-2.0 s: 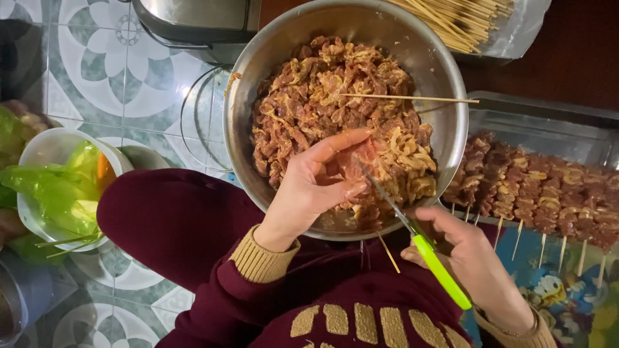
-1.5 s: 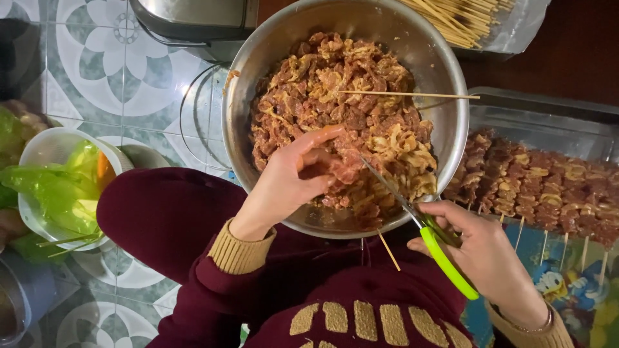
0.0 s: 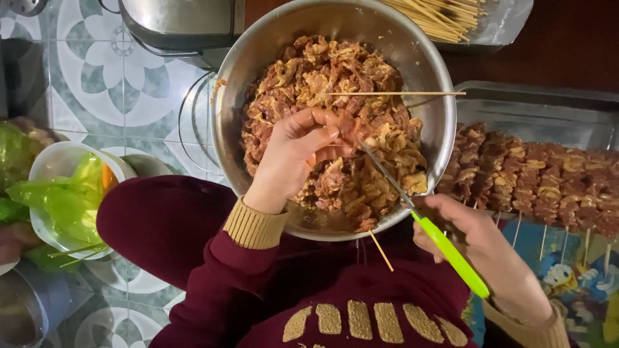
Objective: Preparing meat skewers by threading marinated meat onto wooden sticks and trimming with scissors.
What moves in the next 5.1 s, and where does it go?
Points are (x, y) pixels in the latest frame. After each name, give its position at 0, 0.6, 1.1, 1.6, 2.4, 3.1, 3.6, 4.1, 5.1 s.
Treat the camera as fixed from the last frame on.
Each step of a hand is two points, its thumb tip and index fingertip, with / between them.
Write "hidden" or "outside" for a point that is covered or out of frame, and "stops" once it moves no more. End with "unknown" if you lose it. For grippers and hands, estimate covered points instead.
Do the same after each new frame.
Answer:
green-handled scissors: (416, 214) (408, 214) (400, 217) (405, 213) (410, 210) (440, 203) (444, 198) (439, 202) (419, 224)
pink slice of marinated meat: (346, 136) (340, 143) (334, 142) (334, 145) (330, 146) hidden hidden hidden hidden
reddish piece of marinated meat: hidden hidden hidden hidden hidden hidden (265, 121) (265, 132) (296, 137)
left hand: (330, 129)/(335, 126) (323, 144)/(320, 140) (316, 154)/(314, 141) (315, 161)/(323, 142) (310, 157)/(310, 148) (272, 109)/(277, 103) (249, 126)/(250, 117) (256, 122)/(264, 113) (301, 161)/(295, 98)
right hand: (420, 231)/(411, 229) (409, 234)/(400, 215) (407, 237)/(398, 235) (407, 245)/(400, 229) (406, 235)/(402, 211) (434, 231)/(449, 182) (437, 231)/(452, 185) (433, 238)/(443, 188) (415, 246)/(392, 215)

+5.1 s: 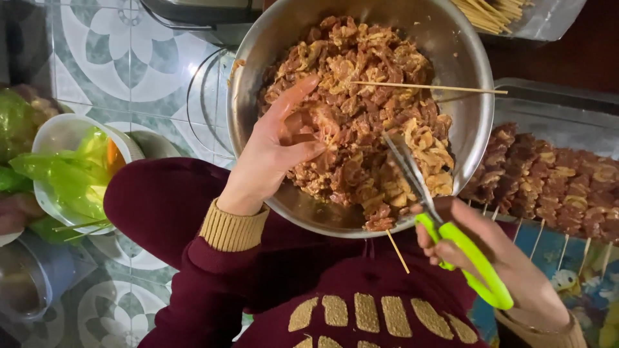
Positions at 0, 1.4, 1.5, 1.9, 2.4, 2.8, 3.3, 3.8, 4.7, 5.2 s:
green-handled scissors: (437, 224) (461, 219) (460, 220) (450, 219) (452, 216) (457, 209) (402, 217) (449, 207) (427, 215) (402, 209)
small pale piece of marinated meat: hidden hidden (345, 63) (346, 80) hidden hidden hidden hidden hidden hidden
small piece of marinated meat: hidden hidden hidden hidden hidden (357, 76) (353, 95) hidden hidden hidden
left hand: (318, 150)/(316, 81) (329, 69)/(330, 70) (326, 63)/(332, 59) (329, 81)/(345, 74) (347, 74)/(346, 54) (339, 66)/(348, 75) (325, 82)/(338, 89) (328, 108)/(335, 108) (344, 104)/(359, 101) (348, 107)/(352, 94)
right hand: (432, 247)/(408, 213) (460, 237)/(432, 207) (460, 237)/(431, 208) (449, 237)/(423, 216) (450, 234)/(424, 208) (456, 226)/(431, 212) (408, 232)/(377, 213) (460, 217)/(429, 229) (434, 230)/(402, 210) (405, 222)/(375, 206)

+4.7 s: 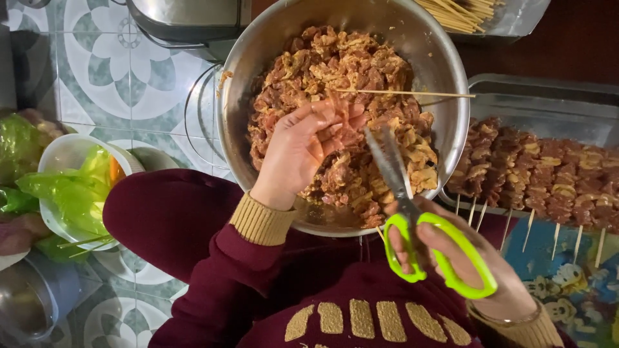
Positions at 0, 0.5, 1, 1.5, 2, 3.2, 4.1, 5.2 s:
green-handled scissors: (410, 215) (387, 210) (385, 193) (385, 190) (388, 191) (439, 154) stops
wooden skewer loaded with meat: (363, 203) hidden hidden hidden hidden (351, 200) (350, 196) (359, 188)
pink piece of marinated meat: (339, 114) (344, 118) (342, 134) (342, 143) (340, 144) (309, 160) hidden hidden
left hand: (326, 114)/(340, 110) (330, 116)/(333, 103) (337, 138)/(334, 127) (339, 152)/(340, 145) (335, 159)/(327, 145) (299, 169)/(304, 157) (287, 154)/(300, 156) (322, 150)/(326, 144)
right hand: (417, 228)/(386, 211) (389, 222)/(361, 209) (385, 202)/(363, 189) (383, 198)/(365, 191) (394, 197)/(360, 193) (397, 263)/(383, 259) (390, 255)/(377, 253) (395, 246)/(381, 241)

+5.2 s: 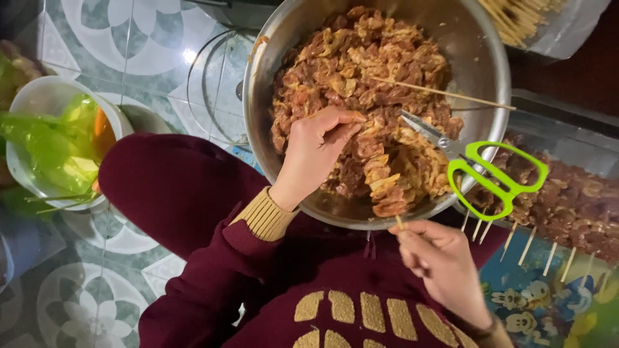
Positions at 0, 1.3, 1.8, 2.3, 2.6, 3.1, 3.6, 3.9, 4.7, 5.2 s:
wooden skewer loaded with meat: (380, 174) (406, 167) (423, 162) outside outside outside outside outside hidden hidden
thin wooden skewer: (443, 93) (443, 93) (443, 93) (443, 93) (443, 93) (422, 89) (420, 155) (374, 165) (388, 164) (389, 163)
fatty strip of marinated meat: hidden hidden hidden hidden hidden hidden hidden (341, 110) (350, 114) (358, 111)
left hand: (353, 129)/(357, 123) (409, 150)/(420, 140) (429, 147)/(444, 113) (412, 143)/(431, 106) (352, 132)/(364, 123) (360, 182)/(368, 174) (311, 107)/(307, 102) (317, 99)/(321, 97) (349, 127)/(339, 91) (349, 122)/(350, 105)
right hand: (405, 237)/(391, 231) (420, 233)/(405, 228) (431, 234)/(415, 228) (605, 258)/(618, 238) outside (473, 99)/(480, 99) (451, 212)/(438, 189) (408, 219)/(400, 203) (422, 219)/(414, 200) (421, 217)/(412, 198)

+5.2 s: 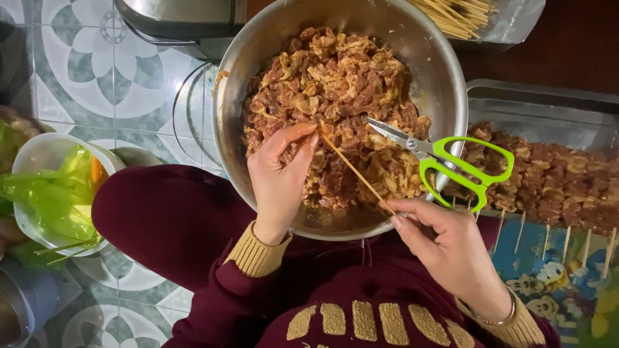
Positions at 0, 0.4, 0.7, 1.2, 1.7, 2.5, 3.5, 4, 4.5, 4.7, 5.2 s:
thin wooden skewer: (360, 176) (363, 176) (362, 166) (372, 176) (372, 183) (379, 190) (379, 193) (383, 180) (372, 191) (375, 184) (375, 181)
fatty strip of marinated meat: (319, 131) (337, 136) (331, 129) (343, 134) (350, 144) (357, 151) (373, 183) (385, 183) (371, 188) (375, 182) (374, 178)
left hand: (313, 142)/(311, 126) (334, 144)/(334, 130) (313, 143)/(323, 118) (331, 137)/(326, 115) (334, 137)/(328, 111) (339, 149)/(339, 128) (354, 173)/(366, 172) (328, 142)/(328, 150) (329, 145)/(338, 139) (329, 146)/(341, 139) (337, 138)/(346, 142)
right hand: (398, 225)/(388, 206) (393, 220)/(384, 199) (397, 217)/(386, 197) (401, 223)/(385, 206) (402, 234)/(394, 213) (409, 237)/(403, 217) (407, 235)/(392, 222) (420, 236)/(406, 220) (408, 239)/(395, 224) (411, 234)/(399, 217) (403, 233)/(393, 218)

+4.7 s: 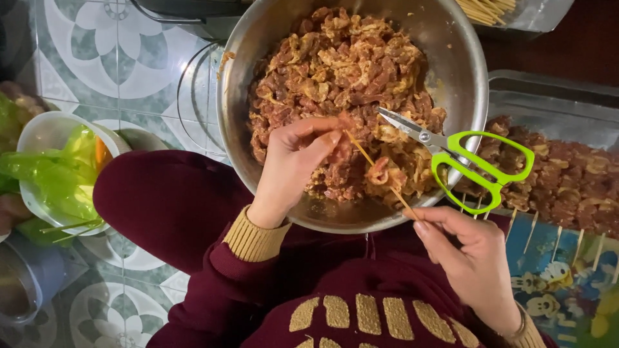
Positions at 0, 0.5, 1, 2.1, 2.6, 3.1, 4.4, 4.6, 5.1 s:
thin wooden skewer: (383, 176) (383, 173) (387, 177) (387, 177) (430, 159) (402, 182) (392, 177) (392, 171) (386, 159)
fatty strip of marinated meat: (384, 175) (383, 171) (386, 174) (385, 171) (431, 155) (405, 185) (396, 178) hidden hidden
reddish slice of marinated meat: (340, 131) (349, 127) (345, 123) (360, 134) (422, 131) (394, 173) hidden hidden hidden
pale fatty piece of meat: hidden hidden hidden hidden hidden (362, 136) (383, 163) (387, 159) (387, 147)
left hand: (337, 136)/(350, 128) (346, 128)/(355, 132) (320, 115)/(329, 106) (337, 125)/(352, 113) (389, 182)/(397, 168) (344, 127)/(357, 131) (370, 161)/(389, 147) (382, 163)/(387, 128) (385, 168)/(394, 131)
right hand: (419, 230)/(407, 212) (410, 228)/(401, 212) (419, 231)/(407, 218) (411, 225)/(403, 209) (454, 213)/(445, 196) (440, 239)/(428, 223) (418, 229)/(411, 211) (417, 225)/(404, 209) (407, 218)/(400, 212)

